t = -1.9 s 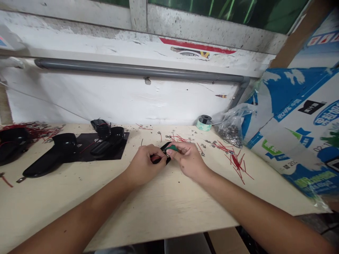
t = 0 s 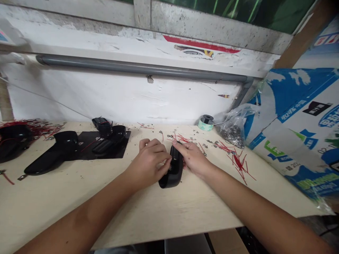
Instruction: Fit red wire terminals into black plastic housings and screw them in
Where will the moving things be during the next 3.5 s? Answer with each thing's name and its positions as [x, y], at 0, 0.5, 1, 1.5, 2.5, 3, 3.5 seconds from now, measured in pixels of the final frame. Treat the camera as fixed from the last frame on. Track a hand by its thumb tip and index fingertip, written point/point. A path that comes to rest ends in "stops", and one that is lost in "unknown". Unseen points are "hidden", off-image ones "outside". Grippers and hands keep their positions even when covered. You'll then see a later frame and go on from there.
black plastic housing: [173, 169] [173, 172] [174, 171] [173, 159] [163, 153] [164, 156] [164, 158]
green-handled screwdriver: hidden hidden hidden hidden [174, 150] [174, 157] [174, 158]
left hand: [168, 159]/[168, 165] [170, 163]/[167, 169] [170, 161]/[170, 167] [163, 145]/[162, 136] [166, 147]/[165, 142] [168, 149]/[169, 144] [169, 150]/[168, 145]
right hand: [172, 141]/[179, 155] [170, 142]/[181, 156] [172, 142]/[182, 155] [180, 136]/[176, 147] [172, 145]/[172, 143] [169, 148]/[170, 151] [169, 150]/[170, 152]

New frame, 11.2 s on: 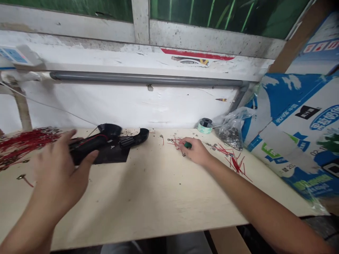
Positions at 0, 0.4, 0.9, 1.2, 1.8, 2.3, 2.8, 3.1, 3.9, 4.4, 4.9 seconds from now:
black plastic housing: [87, 146] [173, 153] [169, 162] [172, 151] [174, 166] [168, 156] [172, 155] [169, 158] [168, 168] [168, 170] [168, 171]
green-handled screwdriver: [187, 145] [187, 146] [184, 147] [191, 143] [189, 144] [189, 148] [187, 148] [185, 148] [181, 153] [176, 148] [176, 148]
left hand: [94, 149]/[75, 129] [160, 145]/[166, 130] [162, 145]/[165, 135] [166, 157]/[163, 134] [167, 161]/[169, 154] [150, 141]/[151, 143] [167, 159]/[170, 155] [160, 157]/[170, 153] [174, 155]/[171, 160] [176, 157]/[174, 163] [174, 156]/[170, 162]
right hand: [181, 146]/[178, 146] [183, 137]/[176, 142] [175, 146]/[174, 146] [182, 141]/[182, 144] [177, 147]/[179, 147] [183, 152]/[185, 154] [178, 147]/[176, 145] [177, 149]/[173, 147] [175, 145]/[172, 145] [170, 151]/[169, 149] [171, 149]/[171, 150]

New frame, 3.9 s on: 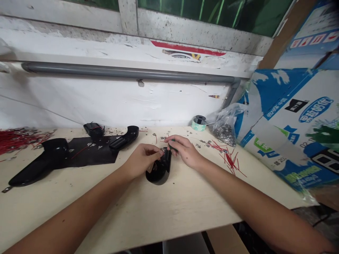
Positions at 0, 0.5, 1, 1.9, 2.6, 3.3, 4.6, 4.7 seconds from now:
black plastic housing: [160, 167] [160, 169] [161, 170] [160, 172] [160, 172] [161, 169] [165, 160] [165, 160]
green-handled screwdriver: [174, 150] [168, 145] [168, 145] [167, 149] [168, 148] hidden [180, 151] [180, 151]
left hand: [166, 152]/[163, 159] [168, 154]/[167, 162] [166, 154]/[163, 161] [166, 155]/[165, 161] [165, 156]/[164, 160] [164, 152]/[162, 157] [156, 150]/[160, 147] [157, 149]/[160, 147]
right hand: [168, 142]/[165, 143] [162, 148]/[162, 147] [163, 147]/[164, 147] [162, 153]/[164, 158] [162, 150]/[167, 158] [169, 149]/[180, 157] [169, 143]/[172, 145] [169, 142]/[172, 144]

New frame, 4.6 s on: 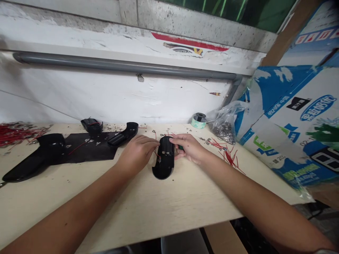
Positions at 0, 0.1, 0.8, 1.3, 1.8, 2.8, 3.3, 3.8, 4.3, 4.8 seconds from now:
black plastic housing: [164, 157] [164, 157] [164, 154] [166, 160] [166, 162] [169, 152] [163, 149] [161, 150] [166, 147] [168, 146]
green-handled screwdriver: [180, 148] [180, 148] [181, 138] [181, 144] [181, 150] [182, 144] [175, 143] [175, 150] [178, 141] hidden
left hand: [156, 146]/[160, 144] [157, 146]/[160, 144] [159, 149]/[164, 150] [163, 153]/[165, 153] [162, 154]/[166, 155] [164, 145]/[163, 140] [162, 144]/[163, 144] [162, 143]/[163, 143] [162, 148]/[165, 144] [162, 148]/[168, 148]
right hand: [169, 140]/[172, 142] [169, 139]/[172, 141] [171, 136]/[172, 139] [169, 139]/[171, 143] [168, 143]/[173, 145] [173, 135]/[175, 137] [163, 146]/[164, 145] [165, 143]/[165, 145] [166, 139]/[170, 145] [168, 138]/[174, 144]

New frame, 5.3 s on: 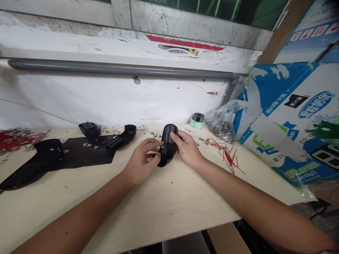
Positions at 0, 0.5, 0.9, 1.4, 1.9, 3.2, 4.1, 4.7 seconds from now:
black plastic housing: [167, 145] [167, 144] [165, 149] [161, 148] [149, 141] [159, 155] [158, 154] [156, 154]
red wire with metal terminal: hidden hidden hidden hidden [173, 142] [163, 150] [161, 145] [162, 141]
left hand: [162, 153]/[167, 145] [165, 156]/[171, 149] [158, 143]/[157, 137] [160, 145]/[158, 145] [149, 139]/[149, 139] [159, 148]/[162, 145] [156, 145]/[155, 145] [156, 144]/[160, 140]
right hand: [170, 133]/[172, 142] [171, 133]/[172, 139] [170, 136]/[171, 142] [174, 131]/[173, 132] [172, 147]/[173, 142] [161, 143]/[162, 143] [164, 142]/[163, 142] [165, 143]/[165, 139]

